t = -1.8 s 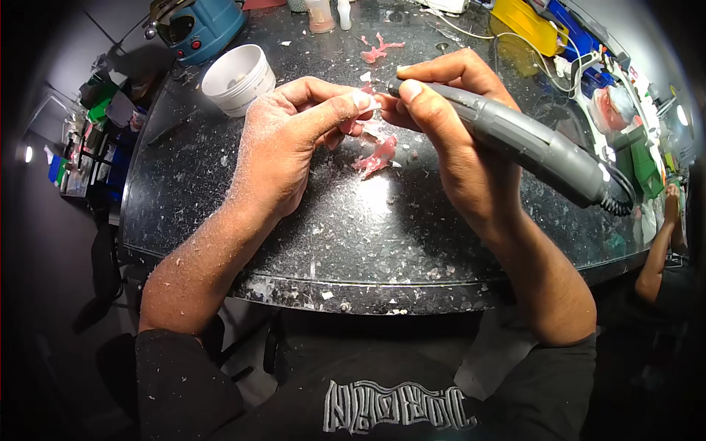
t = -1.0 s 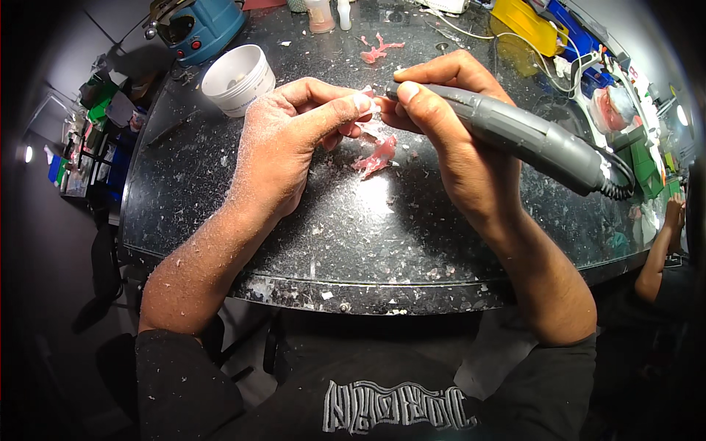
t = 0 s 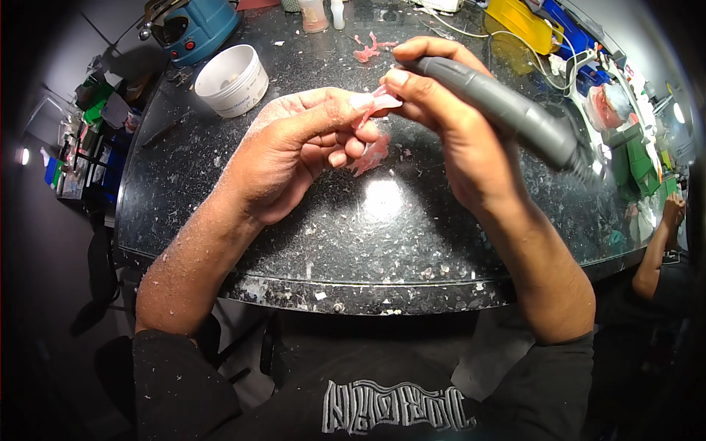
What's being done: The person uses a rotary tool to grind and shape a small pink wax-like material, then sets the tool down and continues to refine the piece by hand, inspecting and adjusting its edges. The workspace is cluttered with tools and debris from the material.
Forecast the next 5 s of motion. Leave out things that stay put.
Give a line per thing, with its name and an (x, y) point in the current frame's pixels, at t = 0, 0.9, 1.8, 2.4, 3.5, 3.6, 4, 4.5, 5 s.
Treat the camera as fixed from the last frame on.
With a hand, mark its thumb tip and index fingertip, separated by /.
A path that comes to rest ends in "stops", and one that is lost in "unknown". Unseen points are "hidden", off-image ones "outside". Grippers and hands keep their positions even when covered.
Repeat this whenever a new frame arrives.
gray rotary handpiece: (499, 106) (508, 85) (488, 142) (485, 140) (498, 137) (499, 139) (506, 124) (511, 114) (513, 115)
small pink denture piece with white teeth: (378, 103) (393, 100) (367, 96) (358, 90) (355, 78) (357, 82) (361, 84) (365, 90) (366, 90)
left hand: (359, 98)/(378, 110) (370, 107)/(375, 88) (364, 115)/(363, 101) (355, 110)/(357, 97) (343, 84)/(358, 73) (344, 86)/(357, 71) (341, 84)/(350, 94) (345, 88)/(352, 98) (348, 88)/(351, 99)
right hand: (403, 76)/(404, 51) (425, 67)/(424, 42) (394, 94)/(396, 62) (383, 106)/(388, 67) (409, 85)/(405, 65) (409, 86)/(404, 67) (413, 79)/(406, 69) (411, 80)/(402, 75) (414, 80)/(403, 77)

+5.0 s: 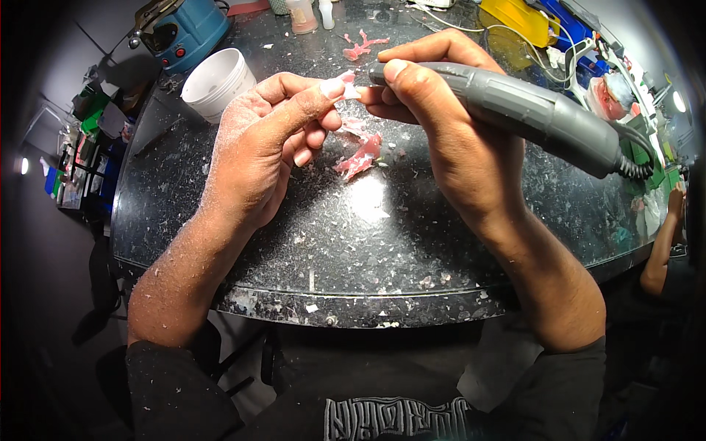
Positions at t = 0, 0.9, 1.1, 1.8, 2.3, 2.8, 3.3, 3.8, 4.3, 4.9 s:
gray rotary handpiece: (507, 101) (506, 105) (505, 107) (508, 110) (510, 122) (485, 153) (478, 171) (478, 175) (481, 181) (477, 190)
small pink denture piece with white teeth: (347, 86) (346, 87) (346, 87) (346, 89) (342, 79) (316, 80) stops
left hand: (327, 84)/(333, 96) (330, 84)/(333, 96) (329, 85)/(333, 96) (327, 89)/(333, 94) (332, 85)/(331, 78) (329, 90)/(323, 65) (324, 95)/(322, 71) (322, 96)/(319, 72) (320, 95)/(318, 69) (323, 94)/(321, 66)
right hand: (395, 69)/(385, 69) (388, 74)/(383, 67) (389, 74)/(383, 67) (386, 75)/(380, 68) (391, 76)/(384, 65) (378, 102)/(383, 70) (370, 133)/(369, 81) (373, 135)/(373, 82) (372, 139)/(369, 86) (373, 142)/(367, 91)

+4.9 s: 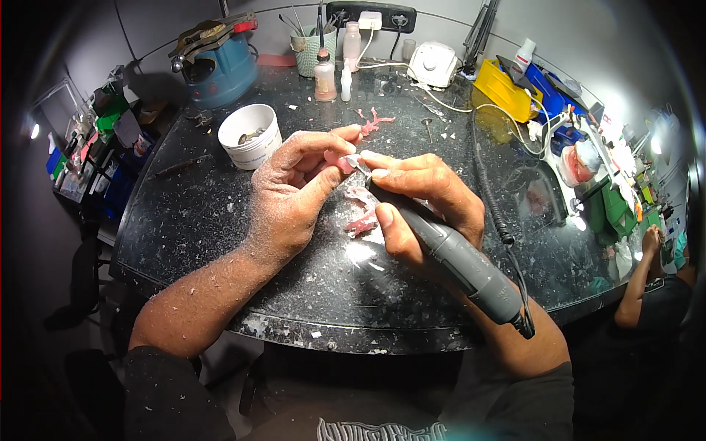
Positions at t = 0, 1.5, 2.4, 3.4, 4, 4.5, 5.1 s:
gray rotary handpiece: (450, 247) (457, 245) (446, 243) (440, 207) (441, 209) (458, 189) (473, 187)
small pink denture piece with white teeth: (345, 162) (347, 163) (347, 162) (358, 167) (359, 166) (357, 163) (374, 168)
left hand: (349, 170)/(349, 148) (346, 169)/(351, 150) (352, 169)/(352, 151) (360, 185)/(361, 155) (352, 173)/(362, 155) (346, 176)/(360, 152) (366, 182)/(372, 153)
right hand: (382, 211)/(385, 179) (386, 211)/(390, 181) (381, 205)/(387, 169) (377, 178)/(391, 147) (387, 176)/(398, 143) (394, 162)/(397, 142) (407, 144)/(399, 123)

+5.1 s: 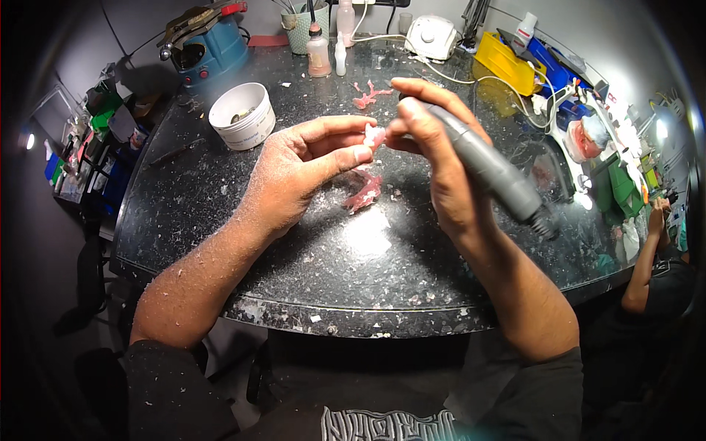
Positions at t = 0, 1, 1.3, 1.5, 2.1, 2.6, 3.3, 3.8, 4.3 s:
gray rotary handpiece: (481, 157) (496, 156) (496, 156) (498, 157) (496, 157) (489, 166) (470, 183) (464, 195) (463, 197)
small pink denture piece with white teeth: (373, 139) (362, 124) (362, 124) (363, 124) (363, 125) (361, 128) (360, 133) (355, 137) (352, 137)
left hand: (364, 153)/(371, 124) (350, 141)/(354, 111) (352, 143)/(357, 113) (351, 142)/(356, 112) (354, 140)/(360, 113) (354, 145)/(358, 117) (354, 146)/(353, 131) stops
right hand: (408, 111)/(399, 89) (417, 117)/(410, 119) (413, 120)/(410, 120) (415, 120)/(412, 121) (417, 124)/(406, 115) (405, 129)/(400, 119) (386, 147)/(393, 126) (380, 158)/(384, 132) (382, 160)/(383, 136)

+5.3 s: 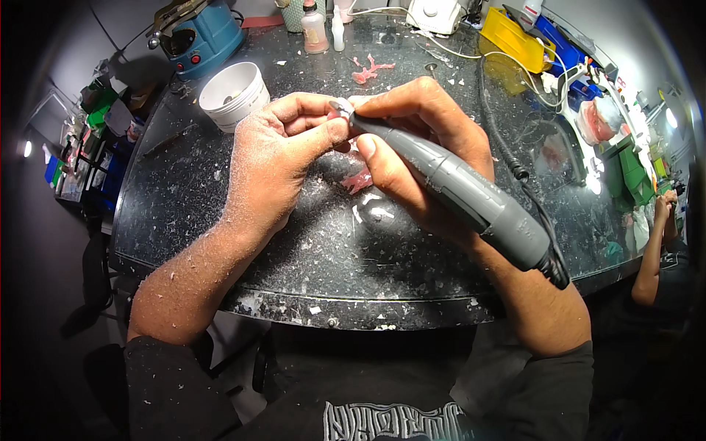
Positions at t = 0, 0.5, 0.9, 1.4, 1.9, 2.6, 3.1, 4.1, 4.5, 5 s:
gray rotary handpiece: (457, 182) (453, 184) (449, 189) (450, 149) (457, 146) (472, 139) (467, 146) (441, 185) (432, 189) (427, 198)
small pink denture piece with white teeth: (341, 112) (342, 113) (338, 113) (351, 94) (359, 98) (367, 107) (372, 127) (349, 95) stops
left hand: (343, 121)/(346, 111) (342, 122)/(345, 110) (341, 123)/(341, 107) (335, 105)/(347, 92) (333, 104)/(339, 102) (343, 109)/(355, 98) (355, 125)/(356, 107) (341, 114)/(339, 104) (339, 118)/(340, 106) (336, 118)/(340, 106)
right hand: (365, 149)/(376, 112) (368, 145)/(372, 109) (361, 156)/(367, 118) (377, 114)/(386, 79) (384, 112)/(388, 81) (394, 103)/(394, 78) (385, 111)/(387, 71) (370, 138)/(376, 94) (363, 148)/(366, 103) (356, 161)/(366, 110)

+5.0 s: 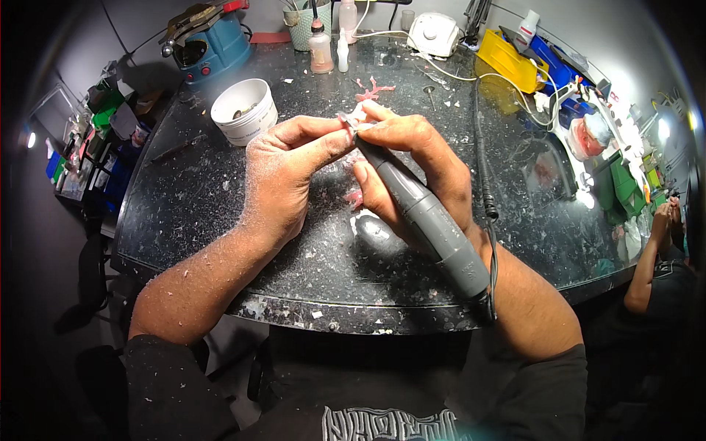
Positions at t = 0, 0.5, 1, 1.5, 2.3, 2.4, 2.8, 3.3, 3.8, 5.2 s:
gray rotary handpiece: (422, 212) (442, 200) (405, 162) (408, 163) (403, 162) (403, 161) (395, 164) (390, 166) (394, 165) (393, 155)
small pink denture piece with white teeth: (352, 120) (351, 113) (343, 120) (345, 124) (350, 126) (349, 122) (347, 127) (340, 130) (342, 127) (326, 103)
left hand: (342, 138)/(345, 126) (343, 136)/(343, 124) (310, 125)/(319, 116) (313, 126)/(319, 122) (330, 127)/(332, 129) (322, 125)/(325, 131) (322, 123)/(329, 118) (312, 121)/(317, 127) (313, 124)/(325, 120) (306, 91)/(312, 107)
right hand: (359, 178)/(370, 132) (371, 160)/(391, 112) (369, 125)/(382, 95) (374, 125)/(385, 103) (377, 121)/(383, 105) (378, 122)/(384, 106) (365, 129)/(378, 108) (363, 131)/(370, 113) (366, 129)/(375, 111) (494, 102)/(496, 120)

